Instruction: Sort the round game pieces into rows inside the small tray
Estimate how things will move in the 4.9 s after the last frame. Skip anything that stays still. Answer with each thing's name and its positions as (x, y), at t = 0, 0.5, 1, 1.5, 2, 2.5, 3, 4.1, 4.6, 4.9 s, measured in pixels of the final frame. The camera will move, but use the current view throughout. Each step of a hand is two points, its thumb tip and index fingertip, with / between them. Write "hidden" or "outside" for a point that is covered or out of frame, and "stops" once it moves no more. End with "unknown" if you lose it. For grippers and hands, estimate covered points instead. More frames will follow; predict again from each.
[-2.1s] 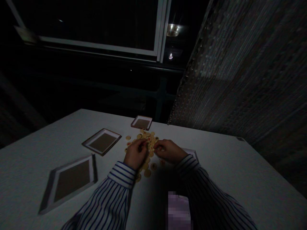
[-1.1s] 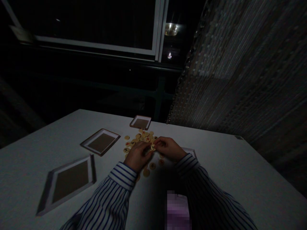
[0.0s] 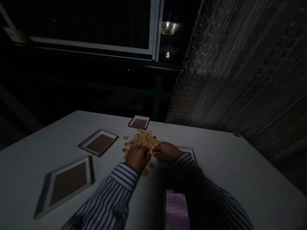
round wooden game piece with red marking: hidden hidden (148, 143) (147, 143) (150, 146) (150, 152) (150, 155) stops
left hand: (150, 154)/(149, 153) (150, 154)/(148, 153) (148, 143)/(147, 141) (146, 142)/(148, 141) (140, 139)/(140, 138) (129, 138)/(129, 137) (140, 149)/(141, 147) (141, 152)/(141, 152) (141, 150)/(141, 150) (141, 148)/(141, 148)
right hand: (155, 155)/(153, 154) (156, 156)/(155, 156) (155, 149)/(152, 148) (150, 148)/(148, 141) (150, 149)/(148, 142) (151, 156)/(149, 152) (150, 157)/(149, 154) (155, 145)/(152, 143) (153, 146)/(150, 142) (154, 141)/(152, 136)

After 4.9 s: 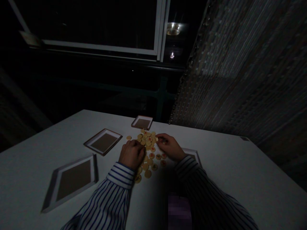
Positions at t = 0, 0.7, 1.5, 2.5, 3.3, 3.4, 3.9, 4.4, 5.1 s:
round wooden game piece with red marking: (157, 140) (161, 144) (159, 148) (162, 149) (155, 147) (155, 148) (154, 146) (154, 147) (161, 153)
left hand: (144, 149)/(144, 149) (145, 149)/(145, 149) (146, 151)/(146, 150) (147, 151)/(148, 150) (155, 151)/(154, 144) (155, 151)/(154, 145) (154, 150)/(154, 145) (155, 150)/(153, 145) (166, 156)/(162, 150)
right hand: (158, 142)/(155, 137) (160, 147)/(159, 144) (158, 149)/(158, 148) (161, 150)/(161, 148) (157, 145)/(156, 145) (156, 145)/(155, 145) (156, 145)/(155, 146) (173, 142)/(170, 140) (189, 148)/(183, 145)

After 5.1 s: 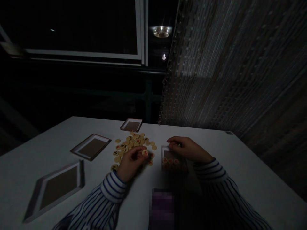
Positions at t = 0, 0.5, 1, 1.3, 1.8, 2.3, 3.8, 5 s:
round wooden game piece with red marking: (145, 153) (160, 148) (164, 152) (166, 151) (168, 154) (176, 150) (181, 159) (181, 161)
left hand: (149, 155)/(147, 150) (164, 149)/(161, 146) (163, 150)/(163, 149) (165, 150)/(165, 148) (166, 152)/(165, 151) (164, 155)/(164, 153) (162, 161)/(166, 159) (162, 162)/(165, 159)
right hand: (171, 146)/(166, 144) (176, 145)/(170, 140) (173, 150)/(167, 147) (171, 153)/(165, 148) (167, 157)/(164, 153) (178, 154)/(174, 150) (183, 159)/(182, 160) (184, 161)/(183, 162)

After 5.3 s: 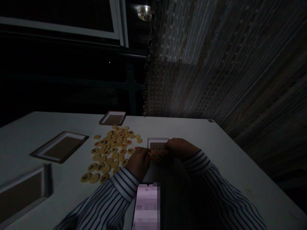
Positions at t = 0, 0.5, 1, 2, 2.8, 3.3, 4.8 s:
left hand: (147, 155)/(151, 151) (147, 154)/(151, 152) (147, 154)/(151, 151) (147, 154)/(151, 151) (127, 139)/(125, 139) (125, 146)/(124, 144) (126, 146)/(125, 144)
right hand: (170, 151)/(169, 152) (169, 151)/(169, 152) (170, 152)/(169, 152) (169, 142)/(167, 143) (167, 133)/(164, 130) (148, 134)/(146, 132) (146, 138)/(145, 136)

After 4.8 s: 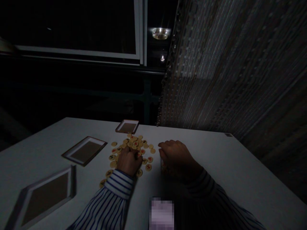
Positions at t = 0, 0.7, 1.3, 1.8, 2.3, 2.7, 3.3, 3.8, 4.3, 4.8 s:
round wooden game piece with red marking: (139, 153) (142, 149) (150, 152) (159, 149) (165, 156) (167, 156) (171, 154) (181, 154) (181, 158) (181, 159)
left hand: (140, 155)/(139, 153) (144, 151)/(143, 144) (154, 154)/(150, 149) (164, 150)/(160, 147) (166, 155)/(164, 150) (167, 155)/(166, 154) (165, 155)/(164, 154) (160, 159)/(161, 155) (159, 162)/(162, 157) (159, 163)/(163, 158)
right hand: (161, 149)/(160, 148) (165, 148)/(163, 144) (177, 147)/(174, 143) (181, 146)/(177, 142) (176, 153)/(171, 150) (169, 158)/(165, 154) (172, 157)/(169, 153) (182, 156)/(181, 155) (183, 159)/(182, 158) (183, 161)/(181, 158)

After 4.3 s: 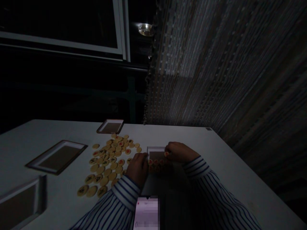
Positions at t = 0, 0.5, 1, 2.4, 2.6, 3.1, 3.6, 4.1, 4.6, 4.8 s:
right hand: (168, 155)/(167, 154) (168, 156)/(166, 154) (169, 156)/(166, 154) (169, 157)/(165, 154) (169, 157)/(165, 154) (170, 161)/(166, 160) stops

